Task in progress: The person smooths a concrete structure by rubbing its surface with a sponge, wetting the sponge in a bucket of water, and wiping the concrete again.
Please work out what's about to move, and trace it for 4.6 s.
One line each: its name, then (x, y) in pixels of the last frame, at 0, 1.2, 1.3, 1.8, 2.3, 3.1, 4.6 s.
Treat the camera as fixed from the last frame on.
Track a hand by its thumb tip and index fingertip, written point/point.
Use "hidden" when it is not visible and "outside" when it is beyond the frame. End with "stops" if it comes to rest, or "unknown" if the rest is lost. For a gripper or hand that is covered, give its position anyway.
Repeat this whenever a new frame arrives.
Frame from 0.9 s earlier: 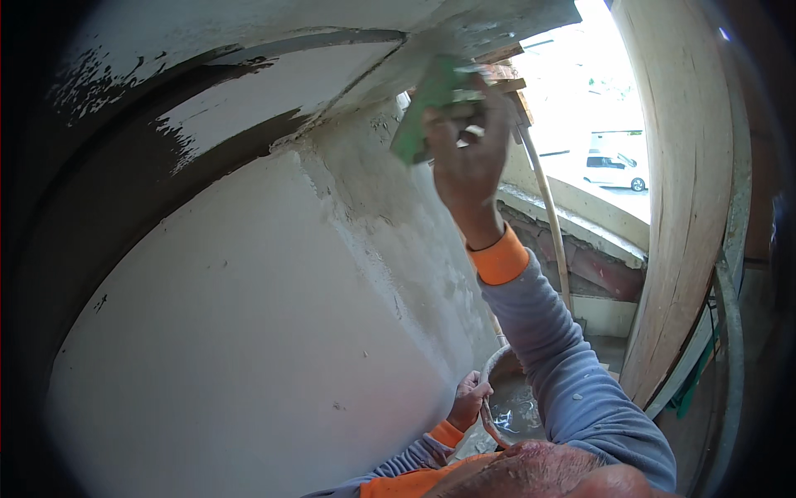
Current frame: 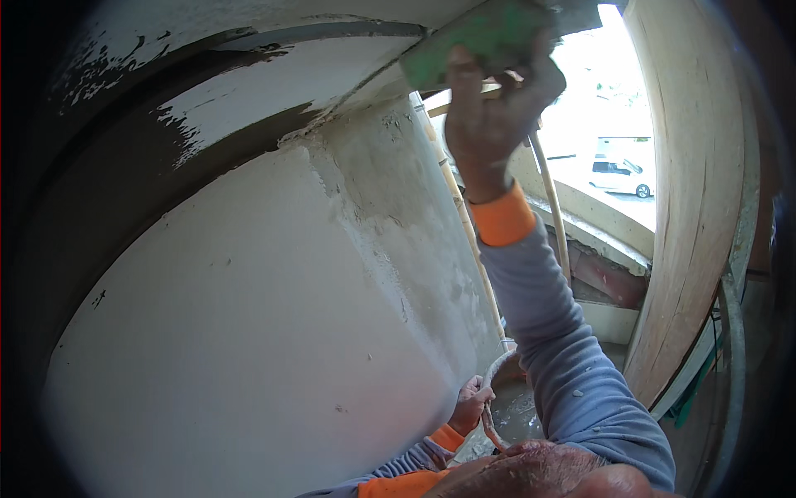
green sponge float: (476, 46) (482, 58) (422, 119) (437, 151) (521, 394) (508, 428) (511, 394)
right hand: (450, 53)/(531, 30) (484, 62)/(525, 54) (422, 124)/(452, 100) (438, 158)/(469, 118) (523, 403)/(526, 384) (515, 431)/(504, 428) (506, 407)/(513, 391)

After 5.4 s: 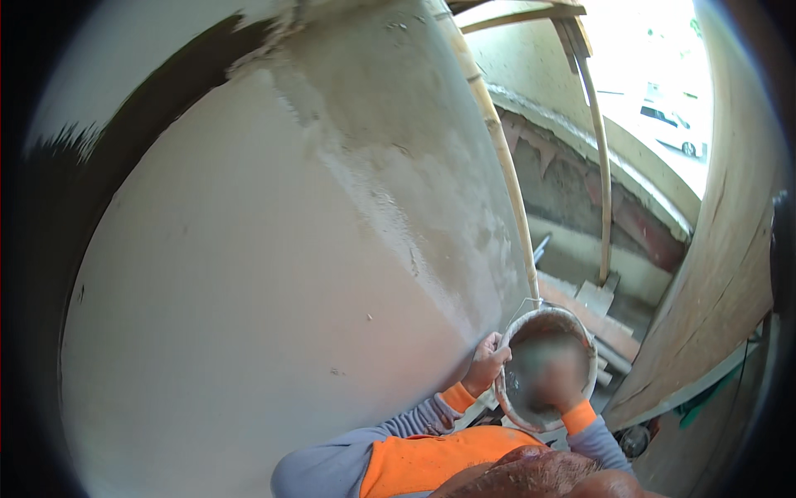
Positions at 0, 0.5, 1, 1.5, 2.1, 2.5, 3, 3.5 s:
green sponge float: (537, 364) (481, 94) (368, 57) (377, 52) (399, 40) (392, 43) (380, 57) (320, 62)
right hand: (538, 375)/(547, 358) (473, 102)/(507, 53) (355, 55)/(383, 17) (362, 55)/(383, 15) (381, 34)/(409, 1) (382, 35)/(404, 2) (371, 60)/(392, 14) (325, 87)/(327, 33)

